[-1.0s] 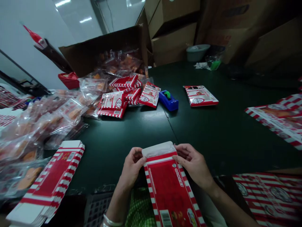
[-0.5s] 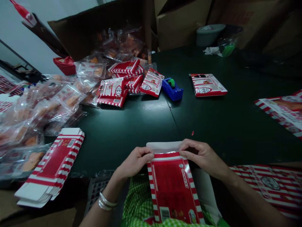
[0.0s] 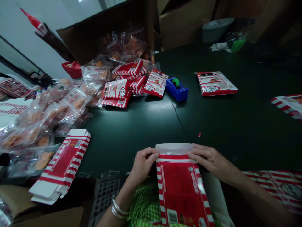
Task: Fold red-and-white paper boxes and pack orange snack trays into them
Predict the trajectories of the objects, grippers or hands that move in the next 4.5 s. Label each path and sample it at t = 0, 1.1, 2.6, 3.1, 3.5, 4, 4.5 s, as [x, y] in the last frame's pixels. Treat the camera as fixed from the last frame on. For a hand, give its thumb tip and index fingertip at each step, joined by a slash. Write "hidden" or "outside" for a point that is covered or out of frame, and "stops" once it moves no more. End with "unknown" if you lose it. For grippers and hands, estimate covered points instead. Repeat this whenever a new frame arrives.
red-and-white paper box: [182, 188] [183, 184] hidden hidden [205, 192] [189, 181] [180, 161]
left hand: [157, 152]/[157, 155] [169, 147]/[170, 150] unknown
right hand: [187, 153]/[183, 158] [188, 146]/[190, 151] unknown

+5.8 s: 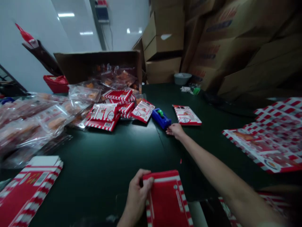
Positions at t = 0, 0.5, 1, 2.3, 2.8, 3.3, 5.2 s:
red-and-white paper box: [167, 201] [174, 167] [170, 173] [167, 193] outside [167, 202] hidden
left hand: [152, 174]/[151, 176] [159, 181]/[168, 175] [168, 197]/[182, 197] [155, 196]/[151, 184] [155, 207]/[148, 195] [157, 189]/[153, 178] [148, 165]/[150, 151]
right hand: [167, 121]/[166, 122] [212, 184]/[215, 196] [189, 182]/[187, 190] [176, 175]/[184, 159] [185, 211]/[174, 201] outside/[184, 196] unknown

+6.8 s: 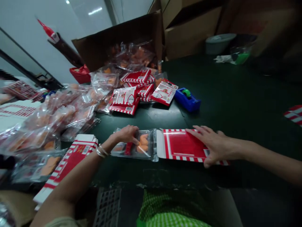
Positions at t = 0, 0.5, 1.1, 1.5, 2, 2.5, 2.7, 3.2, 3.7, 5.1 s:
red-and-white paper box: [189, 146] [190, 148] [191, 151] [180, 149] [168, 145] [164, 148] [160, 151] [183, 150] [177, 185] [184, 200]
orange snack tray in clear wrapper: [134, 144] [123, 162] [129, 160] [129, 174] [134, 148] [165, 138] [168, 139] hidden hidden hidden
left hand: [137, 143]/[138, 133] [129, 147]/[129, 142] [131, 148]/[130, 137] [139, 156]/[144, 145] [145, 140]/[148, 136] [141, 149]/[140, 145] [146, 150]/[146, 145] [137, 139]/[136, 129] [156, 160]/[152, 148] [165, 159]/[166, 161]

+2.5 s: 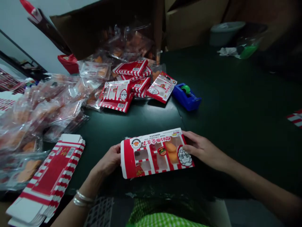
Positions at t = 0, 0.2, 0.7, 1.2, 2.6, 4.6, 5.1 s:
red-and-white paper box: [158, 153] [153, 157] [181, 166] [171, 199] [178, 222] hidden hidden
left hand: [132, 155]/[132, 148] [137, 157]/[138, 150] [123, 152]/[123, 136] [147, 169]/[144, 153] [159, 169]/[160, 171] unknown
right hand: [182, 143]/[175, 133] [176, 153]/[173, 139] [178, 163]/[168, 148] [180, 168]/[174, 148] [179, 169]/[181, 170] [193, 94]/[193, 94] [196, 95]/[193, 95]

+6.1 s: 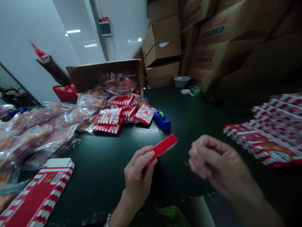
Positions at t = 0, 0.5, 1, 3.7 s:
red-and-white paper box: [160, 149] [164, 156] [163, 173] hidden
red-and-white paper box: [144, 113] [144, 113] [144, 113] [149, 142]
left hand: [151, 159]/[154, 153] [165, 173]/[174, 168] [150, 163]/[150, 156] [95, 186]/[108, 173]
right hand: [188, 139]/[195, 148] [178, 159]/[177, 164] [184, 145]/[184, 137] [158, 160]/[144, 153]

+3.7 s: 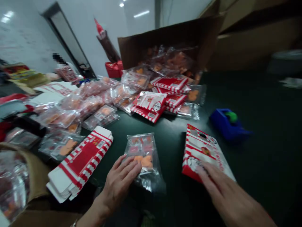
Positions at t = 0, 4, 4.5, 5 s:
red-and-white paper box: [205, 156] hidden hidden [201, 191]
orange snack tray in clear wrapper: [143, 159] [156, 190] [154, 183] [198, 207]
left hand: [127, 174]/[141, 167] [170, 181]/[183, 175] [168, 169]/[174, 170] [165, 183]/[165, 179]

